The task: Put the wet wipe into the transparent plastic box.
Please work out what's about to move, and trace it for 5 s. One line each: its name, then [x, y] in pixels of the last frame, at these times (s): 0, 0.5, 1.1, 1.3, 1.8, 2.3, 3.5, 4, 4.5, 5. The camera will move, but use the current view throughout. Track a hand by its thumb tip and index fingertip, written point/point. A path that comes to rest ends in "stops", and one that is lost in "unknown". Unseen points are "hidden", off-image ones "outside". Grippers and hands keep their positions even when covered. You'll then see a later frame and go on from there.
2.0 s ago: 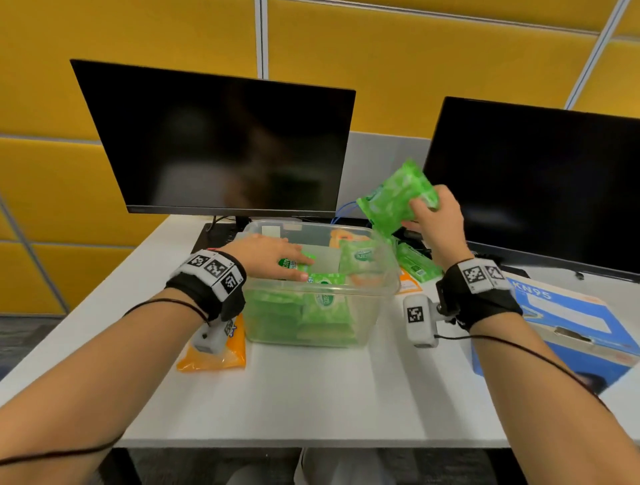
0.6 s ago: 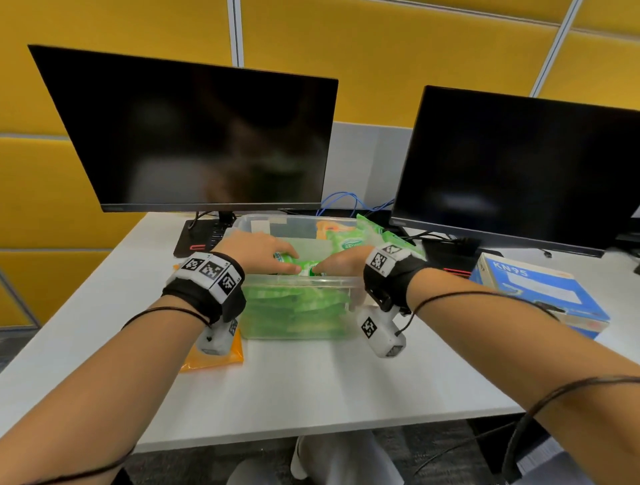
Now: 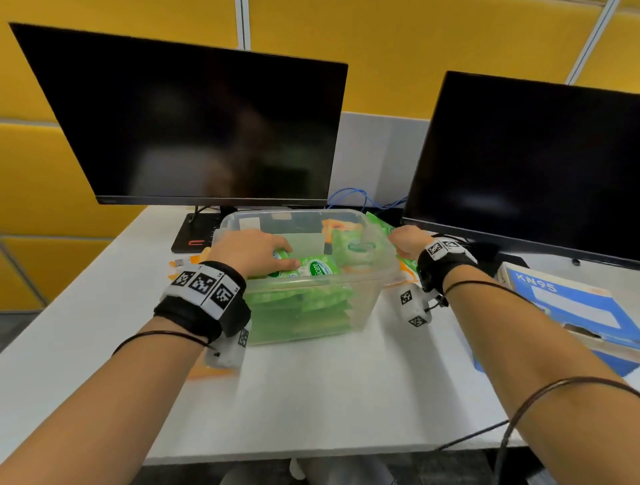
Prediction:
green wet wipe pack: [358, 248] [365, 244] [337, 237] [313, 254] [312, 263] [325, 252] [325, 252] hidden hidden hidden
green wet wipe pack: [380, 226] [380, 226] [380, 226] [380, 226] [380, 226] [386, 233] [391, 171] [353, 217] [327, 248] [329, 249]
green wet wipe pack: [422, 261] [422, 261] [422, 261] [422, 261] [422, 261] [422, 261] [422, 261] [422, 261] [422, 261] [408, 248]
left hand: [303, 261]/[291, 248] [304, 259]/[292, 243] [288, 238]/[290, 224] [301, 263]/[288, 243] [308, 274]/[313, 249] [316, 269]/[319, 246] [295, 189]/[304, 190] [293, 211]/[290, 227] [316, 255]/[303, 227] [318, 256]/[311, 241]
right hand: [386, 241]/[388, 243] [377, 243]/[378, 246] [332, 211]/[347, 202] [311, 249]/[326, 228] [313, 243]/[326, 229] [397, 242]/[396, 243] [391, 178]/[412, 175] [285, 251]/[291, 256] [421, 223]/[413, 225] [395, 271]/[401, 257]

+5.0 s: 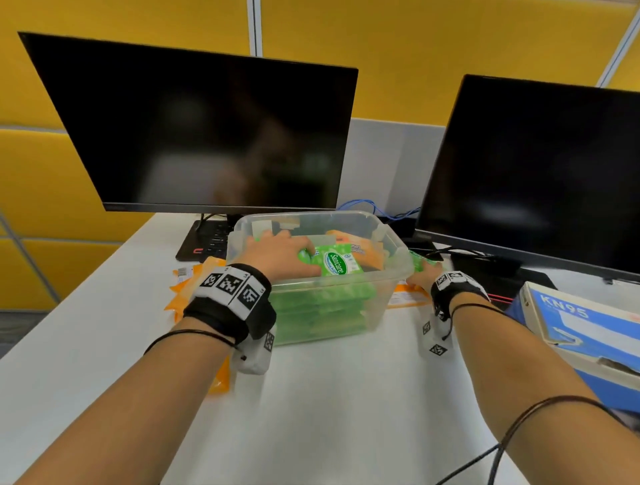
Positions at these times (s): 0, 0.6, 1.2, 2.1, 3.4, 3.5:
green wet wipe pack: [418, 263] [420, 289] [325, 256] [394, 274] stops
orange wet wipe pack: [220, 374] [220, 374] [220, 374] [220, 374] [169, 207] [161, 215]
left hand: [320, 269]/[314, 253] [311, 251]/[296, 233] [327, 255]/[323, 237] [315, 224]/[315, 214] [179, 182]/[182, 190] [172, 185]/[174, 200]
right hand: [405, 285]/[412, 270] [410, 273]/[413, 275] [343, 257]/[346, 249] [306, 253]/[329, 225] [308, 248]/[335, 282] [319, 256]/[349, 284]

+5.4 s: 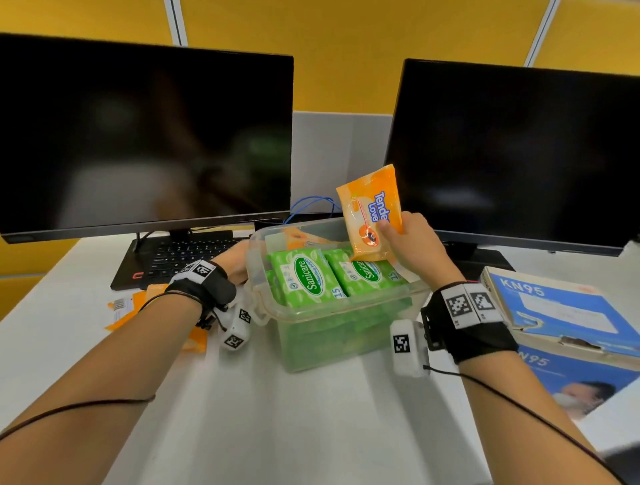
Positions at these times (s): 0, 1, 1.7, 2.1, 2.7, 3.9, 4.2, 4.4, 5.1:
transparent plastic box: [338, 295] [338, 295] [338, 295] [338, 295] [338, 295] [338, 295] [322, 306] [314, 306] [304, 299]
orange wet wipe pack: [372, 213] [307, 184] [312, 208] [395, 232] [370, 270] [393, 292] [371, 297] stops
orange wet wipe pack: [300, 240] [269, 212] [297, 209] [403, 220] [371, 264] [396, 285] hidden hidden hidden
left hand: [265, 248]/[269, 250] [243, 135]/[253, 126] [316, 210]/[297, 194] [366, 291]/[362, 262] [359, 308]/[362, 282] [360, 282]/[356, 276] [305, 267]/[302, 248] [273, 266]/[245, 245] [210, 253]/[208, 242]
right hand: [377, 218]/[385, 229] [319, 196]/[321, 193] [312, 229]/[328, 196] [394, 233]/[415, 217] [382, 276]/[386, 279] [391, 260]/[396, 259] [389, 259]/[394, 252] [386, 251]/[384, 248] [376, 288]/[373, 283]

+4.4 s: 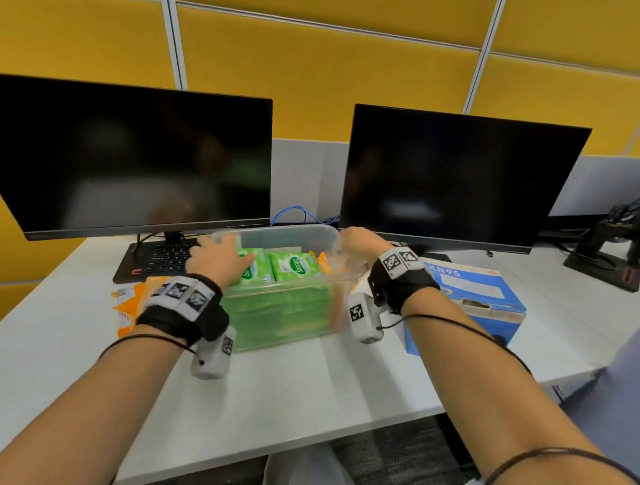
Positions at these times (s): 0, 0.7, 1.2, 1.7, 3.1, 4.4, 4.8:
transparent plastic box: [285, 287] [276, 281] [276, 281] [268, 284] stops
orange wet wipe pack: hidden [364, 269] [365, 294] [228, 305] [136, 286] [151, 355] [154, 346]
orange wet wipe pack: [140, 302] [140, 302] [140, 302] [142, 313] [84, 357] [64, 366] [89, 376]
left hand: [253, 255]/[230, 240] [202, 246]/[200, 238] [199, 247]/[194, 236] [151, 274]/[144, 267] [137, 322]/[136, 315] [136, 347]/[128, 328] [130, 341]/[122, 322]
right hand: [341, 245]/[342, 244] [338, 278]/[336, 276] [339, 311]/[343, 311] [262, 283]/[259, 286] [176, 296]/[180, 285] [181, 362]/[189, 329] [201, 353]/[195, 325]

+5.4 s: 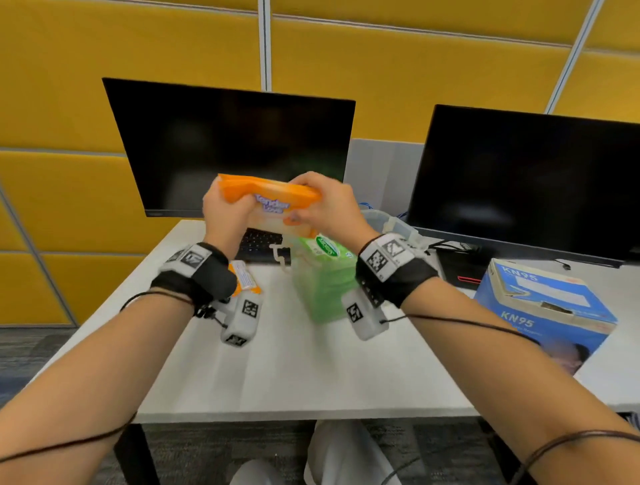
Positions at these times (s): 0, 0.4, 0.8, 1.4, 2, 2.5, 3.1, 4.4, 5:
transparent plastic box: [345, 268] [353, 267] [349, 269] [349, 269] [349, 269] [346, 263] [337, 265] [332, 268] [332, 268]
orange wet wipe pack: [270, 202] [359, 195] [341, 212] [346, 226] [356, 230] [348, 233] [348, 233] hidden hidden
orange wet wipe pack: [270, 195] [357, 191] [339, 208] [346, 225] [356, 229] hidden hidden hidden hidden
orange wet wipe pack: [243, 279] [243, 279] [243, 279] [243, 279] [243, 279] [236, 273] [229, 253] [349, 231] [368, 228]
left hand: [253, 202]/[253, 192] [313, 233]/[296, 217] [305, 227]/[315, 191] [329, 226]/[337, 230] [343, 229]/[342, 228] [259, 268]/[224, 263] [240, 257]/[216, 261] [343, 249]/[333, 235] [355, 249]/[354, 242]
right hand: [282, 221]/[285, 193] [383, 188]/[376, 185] [346, 215]/[340, 208] [336, 235]/[341, 230] [350, 228]/[359, 231] [387, 221]/[392, 223] [397, 236]/[392, 219] [338, 249]/[351, 240] [343, 242]/[350, 249]

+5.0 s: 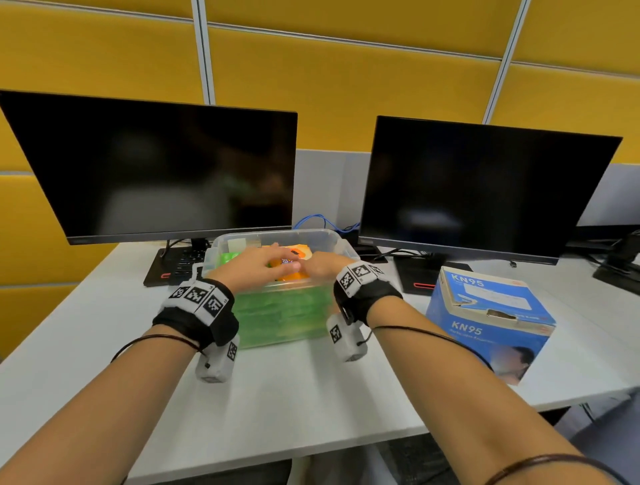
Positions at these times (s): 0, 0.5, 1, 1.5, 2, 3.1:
transparent plastic box: [282, 290] [268, 288] [264, 292] [226, 294] [264, 291] [264, 291]
blue KN95 mask box: [490, 320] [490, 320] [481, 334] [429, 323] [359, 301] [366, 302]
orange wet wipe pack: [290, 262] [312, 295] stops
left hand: [301, 270]/[302, 261] [313, 275]/[301, 264] [302, 289]/[321, 261] [301, 275]/[296, 270] [331, 277]/[326, 263] [341, 272]/[333, 262]
right hand: [292, 261]/[303, 266] [433, 245]/[434, 227] [472, 285]/[490, 293] [430, 279]/[444, 296] [375, 269]/[372, 267] [370, 276]/[374, 264]

